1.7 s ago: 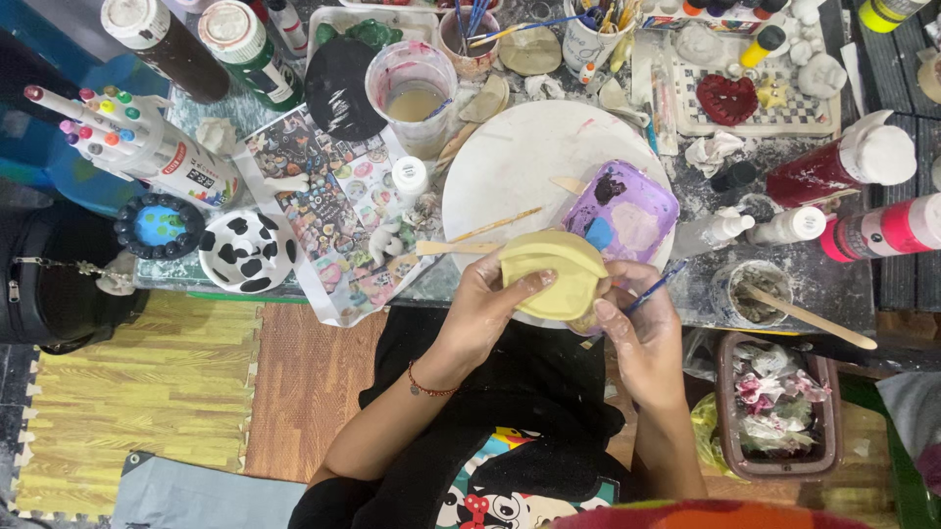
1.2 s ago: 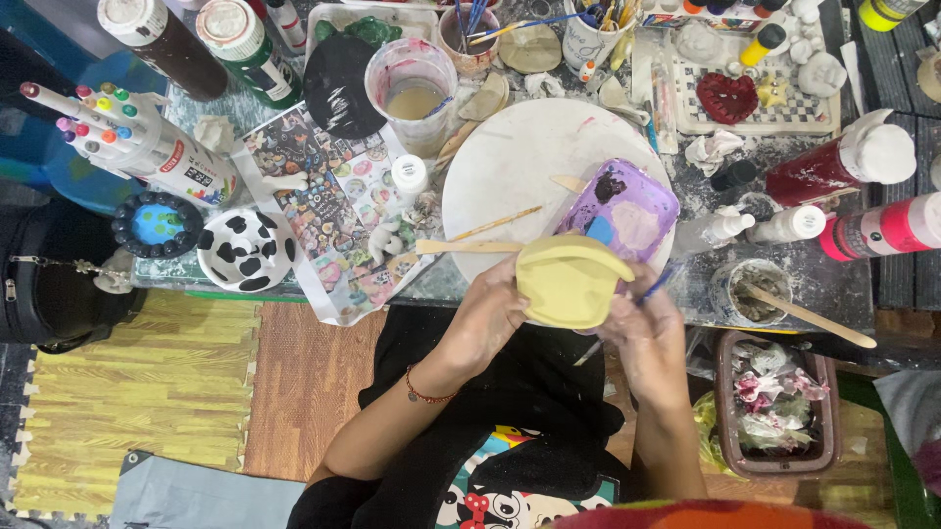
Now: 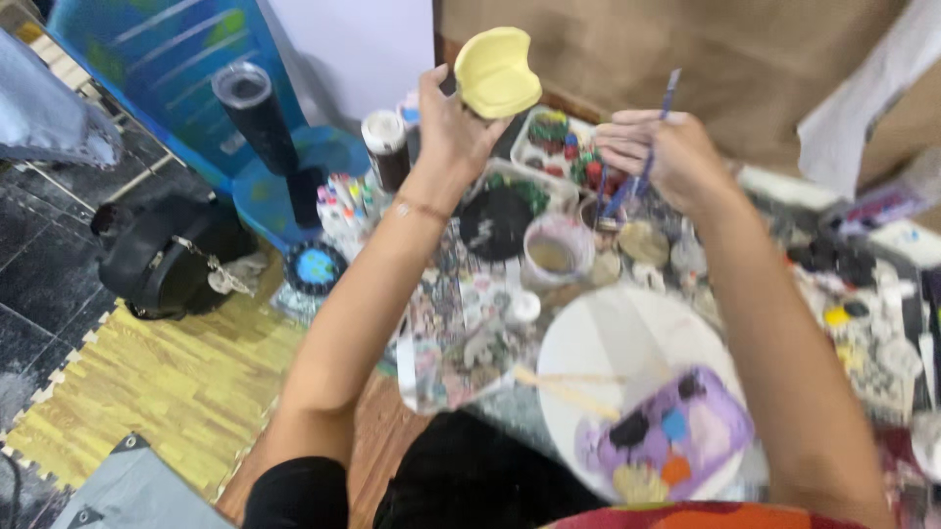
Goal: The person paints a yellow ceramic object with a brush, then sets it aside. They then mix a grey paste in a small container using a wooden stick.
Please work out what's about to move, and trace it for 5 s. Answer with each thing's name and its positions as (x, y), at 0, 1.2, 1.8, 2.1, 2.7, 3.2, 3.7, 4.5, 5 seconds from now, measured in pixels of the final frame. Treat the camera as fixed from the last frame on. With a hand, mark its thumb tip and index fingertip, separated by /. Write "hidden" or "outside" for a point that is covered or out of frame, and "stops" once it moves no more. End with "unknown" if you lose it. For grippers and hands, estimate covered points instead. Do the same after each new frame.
yellow ceramic dish: (496, 73) (493, 108) (478, 109) (504, 111) stops
blue paintbrush: (656, 135) (554, 119) (571, 114) (659, 117) outside (743, 473) (755, 439) (798, 282) (637, 84)
purple paint palette: (669, 441) (669, 441) (669, 441) (669, 441) (689, 442) (674, 455) (703, 431) (751, 284) (621, 99)
left hand: (443, 67)/(491, 59) (447, 38)/(493, 52) (491, 26)/(506, 39) (586, 46)/(602, 50) (673, 413)/(675, 376) (668, 412)/(668, 395) (686, 383)/(705, 357) (726, 248)/(733, 240) (596, 93)/(581, 102)
right hand: (639, 118)/(617, 116) (548, 99)/(539, 102) (561, 83)/(550, 91) (647, 93)/(616, 114) (843, 516)/(815, 520) (738, 460)/(740, 462) (795, 439)/(804, 416) (830, 332)/(797, 319) (711, 148)/(705, 148)

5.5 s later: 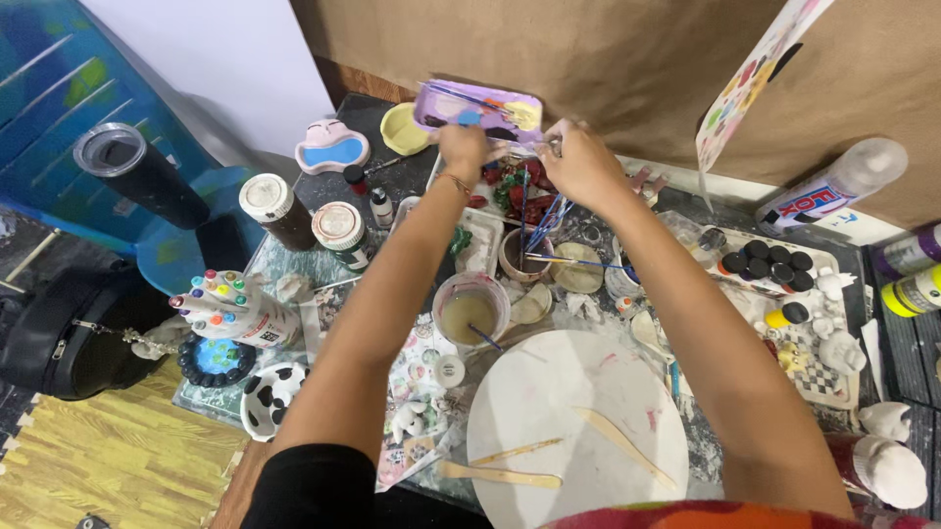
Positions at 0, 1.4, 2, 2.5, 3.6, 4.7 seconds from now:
blue paintbrush: (470, 98) hidden hidden (487, 137) stops
purple paint palette: (478, 113) (498, 154) stops
flat wooden sculpting spatula: (500, 475) (500, 475) (532, 479) (536, 410) hidden hidden
thin wooden sculpting tool: (516, 450) (516, 450) (540, 451) (570, 408) hidden hidden
curved wooden sculpting knife: (628, 447) (628, 447) (629, 445) (630, 433) hidden (697, 391)
left hand: (495, 79)/(495, 85) (651, 305)/(671, 260) (522, 492)/(527, 449) (535, 443)/(549, 415) (579, 422)/(600, 392) (395, 438)/(404, 420)
right hand: (541, 147)/(553, 139) (675, 292)/(678, 212) (633, 496)/(655, 469) (651, 475)/(661, 463) (657, 403)/(679, 374) (455, 459)/(451, 432)

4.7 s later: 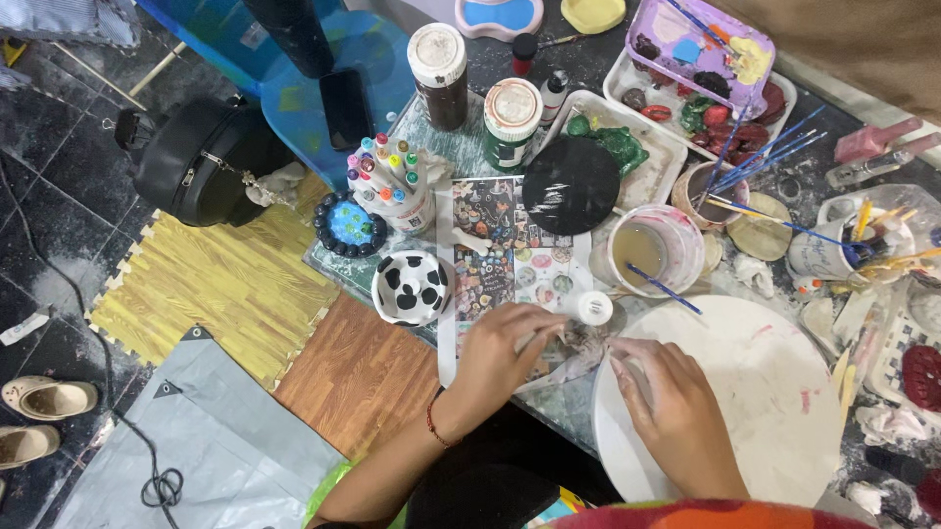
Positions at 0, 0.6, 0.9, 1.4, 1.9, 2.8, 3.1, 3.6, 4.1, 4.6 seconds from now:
small container of grey paste: outside outside outside outside outside outside outside outside (810, 517) (802, 471)
small grey clay scraps: (576, 338) (583, 350) (587, 357) (594, 369) outside hidden hidden hidden hidden hidden
left hand: (550, 330)/(562, 315) (477, 261)/(465, 219) (466, 262)/(460, 226) (569, 359)/(589, 344) outside outside outside outside outside outside
right hand: (616, 367)/(616, 341) (462, 178)/(460, 142) (455, 177)/(457, 159) (610, 403)/(633, 377) outside outside outside outside outside outside

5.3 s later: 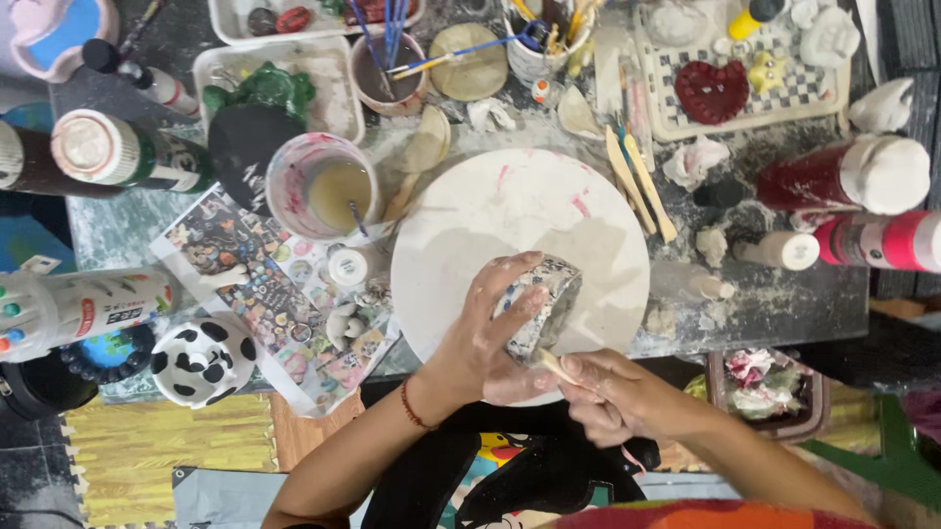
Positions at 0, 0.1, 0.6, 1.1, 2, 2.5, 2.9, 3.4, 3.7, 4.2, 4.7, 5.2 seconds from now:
small container of grey paste: (537, 304) (540, 300) (546, 297) (543, 284) (540, 308) (533, 311) (494, 294) (463, 270) stops
wooden mixing stick: (559, 369) (563, 363) (560, 339) (556, 343) (560, 356) (547, 368) (606, 339) (601, 331) (588, 365) (584, 368) (616, 374) (606, 373)
lump of grey clay: hidden hidden hidden hidden hidden (542, 335) (597, 307) (571, 314) (567, 340) (556, 323) (599, 376) (582, 376)
left hand: (562, 378)/(543, 295) (565, 371)/(548, 285) (525, 332)/(566, 253) (546, 314)/(552, 265) (542, 341)/(541, 295) (555, 335)/(511, 290) (531, 330)/(462, 251) (527, 385)/(480, 321) (542, 306)/(583, 312) (550, 265)/(550, 337) (630, 430)/(627, 368) (605, 401)/(593, 367)
right hand: (576, 358)/(590, 397) (575, 348)/(590, 389) (566, 349)/(570, 359) (571, 338)/(581, 379) (572, 338)/(588, 384) (565, 354)/(565, 396) (608, 349)/(600, 377) (608, 356)/(605, 354) (598, 379)/(605, 369) (584, 371)/(587, 368) (637, 400)/(653, 380) (631, 393)/(649, 374)

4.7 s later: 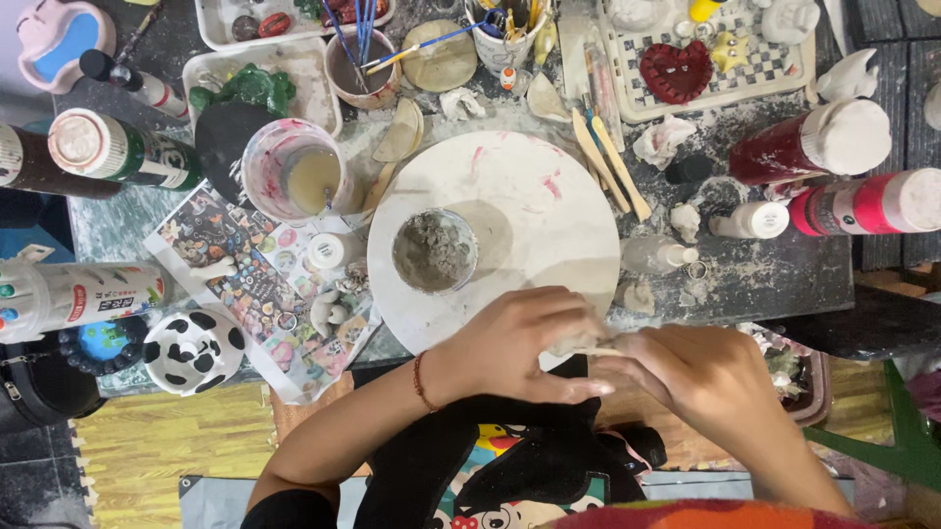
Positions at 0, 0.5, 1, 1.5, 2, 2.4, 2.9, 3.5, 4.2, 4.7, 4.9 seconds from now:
wooden mixing stick: (600, 351) (591, 347) (588, 335) (623, 342) (629, 327) (630, 307) (663, 298) (627, 296) (634, 276) (628, 294) (623, 304)
lump of grey clay: (566, 344) (555, 348) (529, 338) (530, 329) (533, 297) (556, 281) (577, 281) (560, 296) (546, 296) (557, 293) (558, 315)
left hand: (595, 395)/(595, 336) (578, 372)/(566, 339) (559, 370)/(537, 337) (527, 277)/(524, 342) (523, 258)/(537, 311) (572, 325)/(574, 254) (533, 329)/(566, 230) (565, 328)/(560, 271) (539, 287)/(549, 298) (532, 323)/(555, 292) (535, 336)/(547, 338)
right hand: (610, 370)/(625, 349) (604, 364)/(622, 344) (622, 350)/(625, 335) (649, 355)/(649, 360) (639, 341)/(631, 355) (609, 333)/(611, 332) (567, 303)/(617, 294) (600, 300)/(597, 294) (598, 301)/(596, 299) (547, 327)/(596, 301) (554, 346)/(576, 291)

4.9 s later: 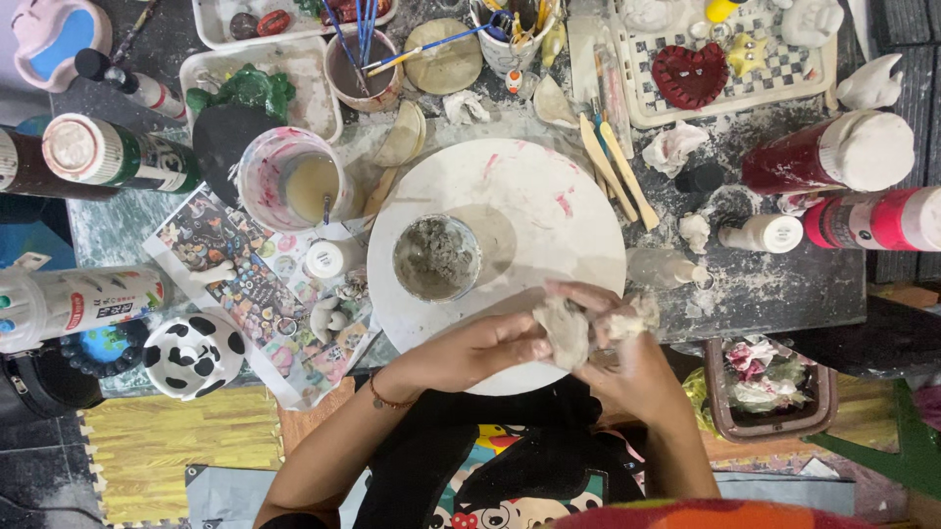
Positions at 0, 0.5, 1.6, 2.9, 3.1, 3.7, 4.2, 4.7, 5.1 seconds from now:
wooden mixing stick: (629, 322) (632, 349) (671, 343) (677, 330) (675, 333) (667, 342) (660, 311) (649, 339) (645, 325)
lump of grey clay: (563, 331) (566, 334) (545, 323) (543, 324) (545, 313) (583, 316) (578, 315) (576, 332) (577, 323)
left hand: (539, 351)/(551, 352) (545, 367)/(552, 340) (547, 262)/(525, 322) (553, 279)/(529, 327) (541, 271)/(552, 311) (577, 338)/(578, 298) (575, 333)/(577, 287) (591, 360)/(579, 305) (572, 344)/(570, 301)
right hand: (557, 361)/(582, 307) (550, 367)/(605, 342) (595, 356)/(624, 341) (615, 338)/(626, 338) (610, 338)/(623, 339) (594, 351)/(624, 335) (591, 340)/(610, 323) (606, 332)/(602, 321) (605, 321)/(600, 316)

